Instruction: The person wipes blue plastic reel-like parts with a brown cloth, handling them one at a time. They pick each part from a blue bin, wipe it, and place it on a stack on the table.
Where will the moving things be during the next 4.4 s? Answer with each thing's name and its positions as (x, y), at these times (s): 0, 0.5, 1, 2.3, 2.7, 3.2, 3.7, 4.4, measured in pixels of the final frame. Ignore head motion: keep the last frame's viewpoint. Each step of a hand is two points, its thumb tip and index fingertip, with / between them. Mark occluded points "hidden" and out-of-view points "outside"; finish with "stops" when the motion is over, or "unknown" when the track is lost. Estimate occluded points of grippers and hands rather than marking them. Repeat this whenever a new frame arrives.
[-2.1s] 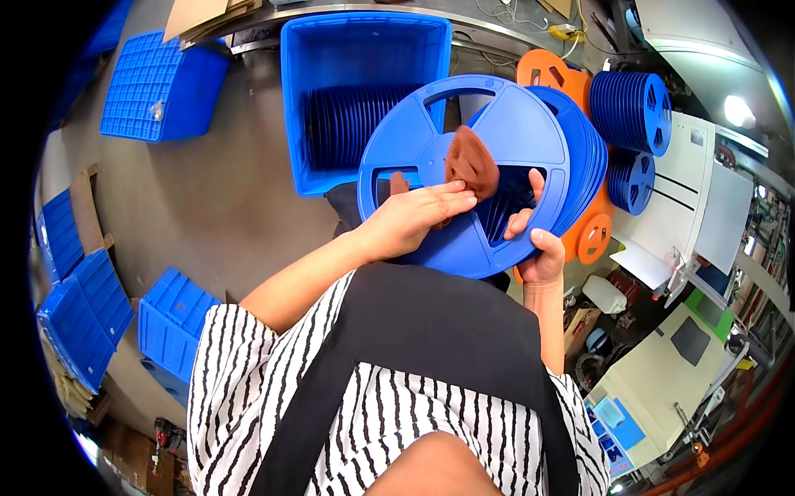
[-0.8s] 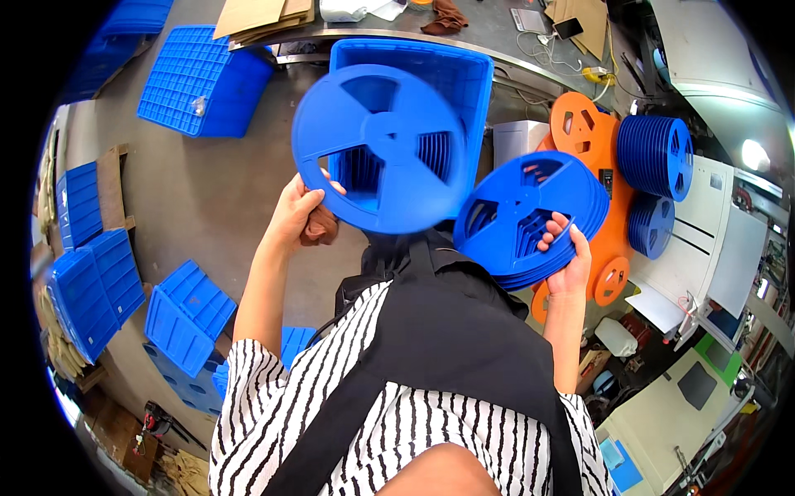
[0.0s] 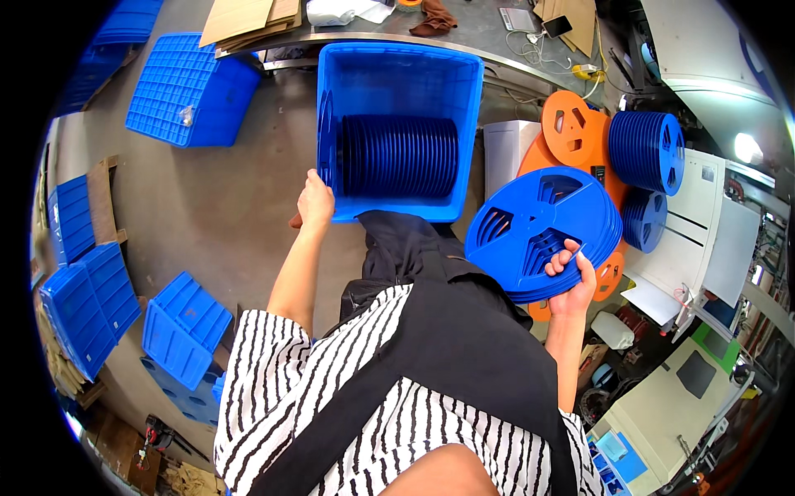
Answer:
brown cloth: (297, 219) (351, 194) (464, 126) hidden (379, 242) (358, 214) (378, 224) (340, 247)
blue plastic reel: (540, 229) (558, 227) (540, 221) (511, 182) (468, 151) (395, 117) (378, 138) (322, 170)
blue plastic reel: hidden hidden hidden (570, 241) (586, 250) (600, 239) (591, 226) (496, 183)
left hand: (320, 185)/(311, 173) (353, 178)/(340, 161) (470, 180)/(483, 140) (430, 229)/(443, 216) (374, 193)/(387, 190) (348, 163)/(358, 157) (385, 175)/(384, 170) (330, 205)/(329, 203)
right hand: (580, 255)/(568, 241) (616, 294)/(601, 285) (628, 317)/(602, 315) (646, 247)/(611, 226) (646, 274)/(625, 259) (653, 331)/(637, 317) (659, 338)/(643, 333) (567, 220)/(528, 220)

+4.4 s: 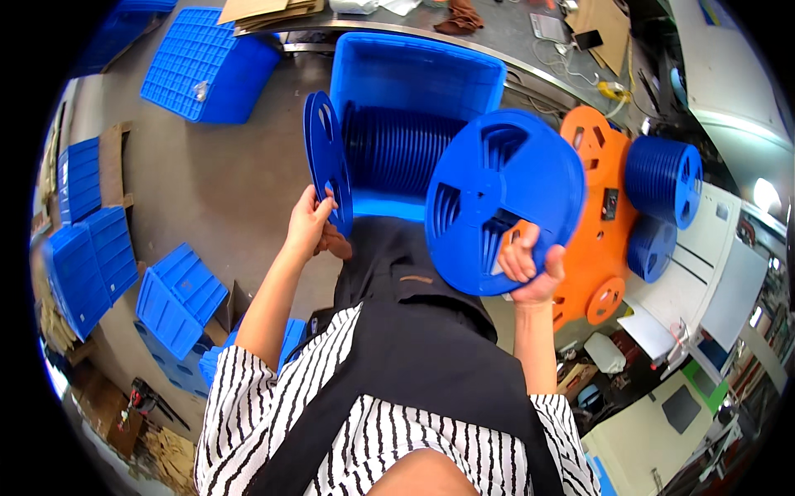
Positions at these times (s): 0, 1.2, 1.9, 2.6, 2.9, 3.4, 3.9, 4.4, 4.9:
brown cloth: (334, 243) (313, 204) (367, 158) (433, 145) (448, 210) (414, 230) (389, 244) (378, 224) (361, 163)
blue plastic reel: (327, 161) (346, 131) hidden hidden hidden hidden (382, 79) stops
blue plastic reel: (499, 201) (376, 147) (486, 180) (499, 237) (550, 242) (532, 207) (454, 174) (439, 177) (447, 172)
blue plastic reel: hidden hidden hidden hidden hidden (603, 248) (544, 236) stops
left hand: (329, 199)/(329, 197) (347, 174)/(336, 166) (360, 149)/(351, 126) (457, 163)/(458, 160) (439, 275)/(464, 235) (457, 243)/(462, 235) (386, 214)/(394, 211) (368, 200)/(377, 202) (367, 144)/(365, 137)
right hand: (569, 251)/(528, 245) (400, 131)/(391, 146) (592, 237)/(562, 242) (599, 306)/(561, 308) (631, 313)/(604, 309) (631, 258)/(608, 252) (499, 233)/(513, 237) (505, 223)/(532, 191) (495, 198)/(487, 183)

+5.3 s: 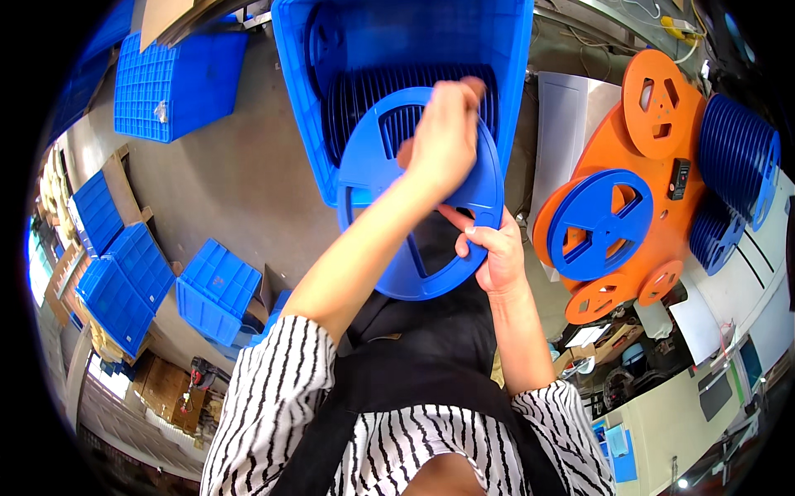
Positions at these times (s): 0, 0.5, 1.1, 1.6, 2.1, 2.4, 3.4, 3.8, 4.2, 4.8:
brown cloth: (462, 99) (494, 152) (304, 152) (323, 207) (322, 195) (333, 177) (415, 143) (409, 166) (370, 147) hidden
blue plastic reel: (323, 43) (323, 43) (323, 43) (323, 43) (323, 43) (323, 43) (323, 43) (323, 43) (303, 77) (282, 132)
blue plastic reel: (419, 195) (404, 180) (435, 167) (425, 160) (402, 144) (404, 171) (510, 122) (468, 84) (459, 69) (459, 69)
left hand: (467, 105)/(469, 103) (505, 182)/(507, 176) (303, 112)/(312, 119) (323, 173)/(320, 139) (311, 160)/(312, 128) (329, 124)/(340, 114) (455, 146)/(478, 126) (436, 161)/(443, 132) (358, 140)/(332, 130) (385, 148)/(362, 133)
right hand: (470, 228)/(467, 191) (481, 224)/(478, 187) (524, 209)/(516, 170) (524, 176)/(514, 150) (430, 247)/(439, 175) (429, 272)/(438, 202) (501, 176)/(511, 160) (410, 100)/(419, 81) (324, 61)/(326, 59) (329, 137)/(343, 113)

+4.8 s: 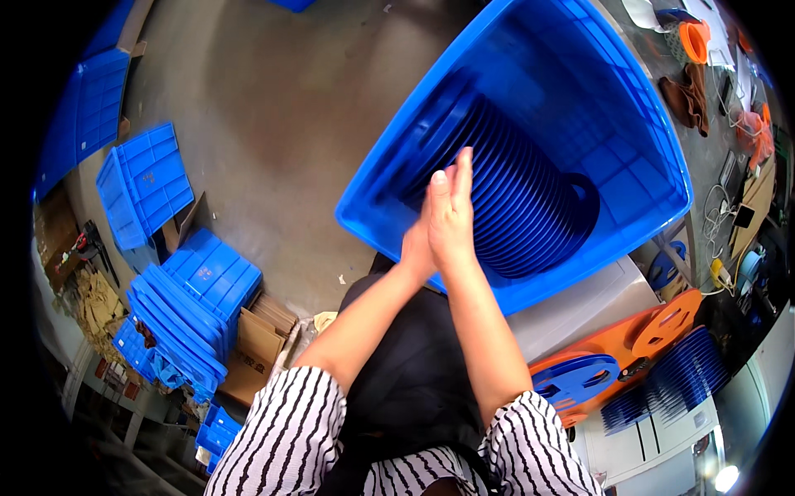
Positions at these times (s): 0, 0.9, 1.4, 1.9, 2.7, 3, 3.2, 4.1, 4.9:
brown cloth: hidden hidden (406, 207) (352, 254) (408, 282) (518, 313) (619, 346) (605, 335) (458, 385)
blue plastic reel: (574, 381) (574, 381) (574, 381) (574, 381) (579, 398) (607, 430) (604, 412) (599, 383) (623, 302)
blue plastic reel: hidden hidden hidden hidden hidden (603, 435) (602, 418) (597, 392) (584, 394)
left hand: (464, 221)/(450, 181) (404, 189)/(403, 146) (401, 189)/(403, 145) (358, 259)/(342, 222) (405, 289)/(407, 279) (517, 317)/(519, 307) (621, 353)/(624, 333) (556, 358)/(600, 352) (508, 353)/(511, 308)
right hand: (440, 175)/(465, 151) (567, 208)/(595, 201) (533, 226)/(565, 221) (505, 378)/(543, 376) (546, 401)/(555, 400) outside/(576, 482) (574, 480)/(576, 471) (602, 456)/(601, 444) (594, 457)/(584, 424)

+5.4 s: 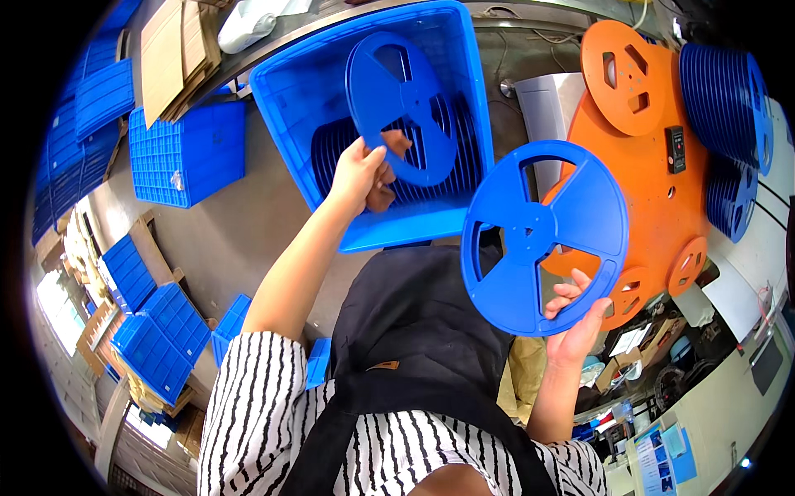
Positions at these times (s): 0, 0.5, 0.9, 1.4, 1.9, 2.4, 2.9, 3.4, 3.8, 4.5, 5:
brown cloth: (385, 174) (421, 160) (439, 163) (375, 180) (339, 184) (429, 117) (426, 147) (332, 180) (339, 226) (332, 245) (421, 171)
blue plastic reel: (401, 108) (424, 96) (443, 105) (444, 61) stops
blue plastic reel: (543, 236) (542, 252) (545, 250) (518, 221) (479, 191) (429, 228) (437, 244) (448, 199) (449, 167) (360, 134) (408, 95)
left hand: (386, 149)/(397, 142) (418, 133)/(427, 125) (453, 131)/(449, 132) (370, 168)/(366, 154) (339, 197)/(330, 163) (472, 150)/(478, 140) (463, 167)/(460, 159) (336, 190)/(333, 181) (367, 257)/(375, 237) (316, 216)/(325, 205) (407, 140)/(411, 135)
right hand: (616, 301)/(576, 273) (598, 309)/(563, 283) (604, 309)/(567, 282) (608, 293)/(584, 278) (598, 250)/(561, 238) (548, 272)/(474, 282) (562, 266)/(500, 285) (591, 220)/(537, 213) (581, 126)/(492, 113) (571, 191)/(546, 183) (577, 211)/(554, 207)

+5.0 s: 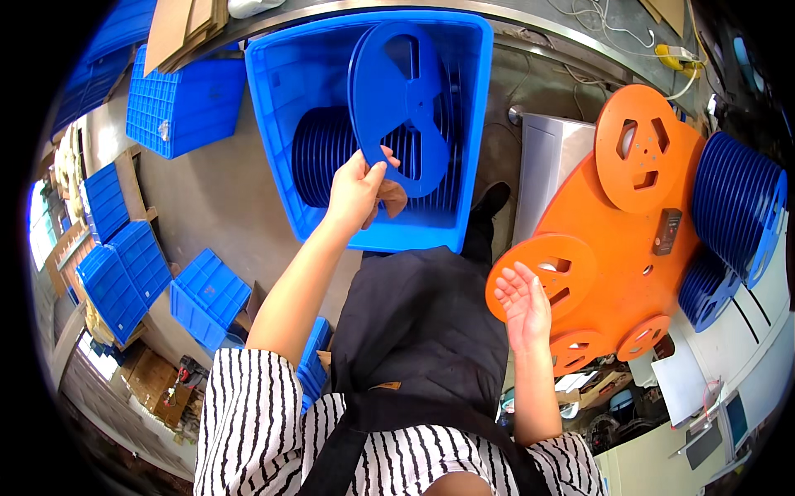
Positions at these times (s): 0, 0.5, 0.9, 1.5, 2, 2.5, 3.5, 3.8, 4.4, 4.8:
brown cloth: (388, 198) (429, 192) (427, 270) (455, 259) (436, 265) (285, 218) (292, 264) (275, 262) (233, 279) (259, 234)
blue plastic reel: (400, 109) (436, 110) (444, 86) stops
stack of blue plastic reels: (740, 205) (740, 205) (740, 205) (753, 213) (735, 290) (464, 303) (428, 279) (398, 262) (404, 291) (411, 328)
blue plastic reel: hidden hidden (780, 223) (765, 226) (753, 322) (460, 315) (409, 277) (367, 260) (281, 183) (306, 158)
left hand: (381, 163)/(388, 158) (442, 173)/(422, 149) (442, 255)/(432, 236) (465, 253)/(458, 235) (443, 268)/(443, 237) (267, 233)/(273, 188) (291, 314)/(321, 299) (290, 307)/(304, 292) (217, 249)/(230, 232) (248, 196)/(262, 179)
right hand: (538, 278)/(517, 266) (559, 281)/(540, 271) (774, 219)/(784, 224) (725, 172)/(722, 177) (698, 308)/(699, 292) (547, 426)/(529, 416) (533, 378)/(506, 345) (517, 330)/(478, 289) (463, 364)/(431, 343) (436, 421)/(414, 395)

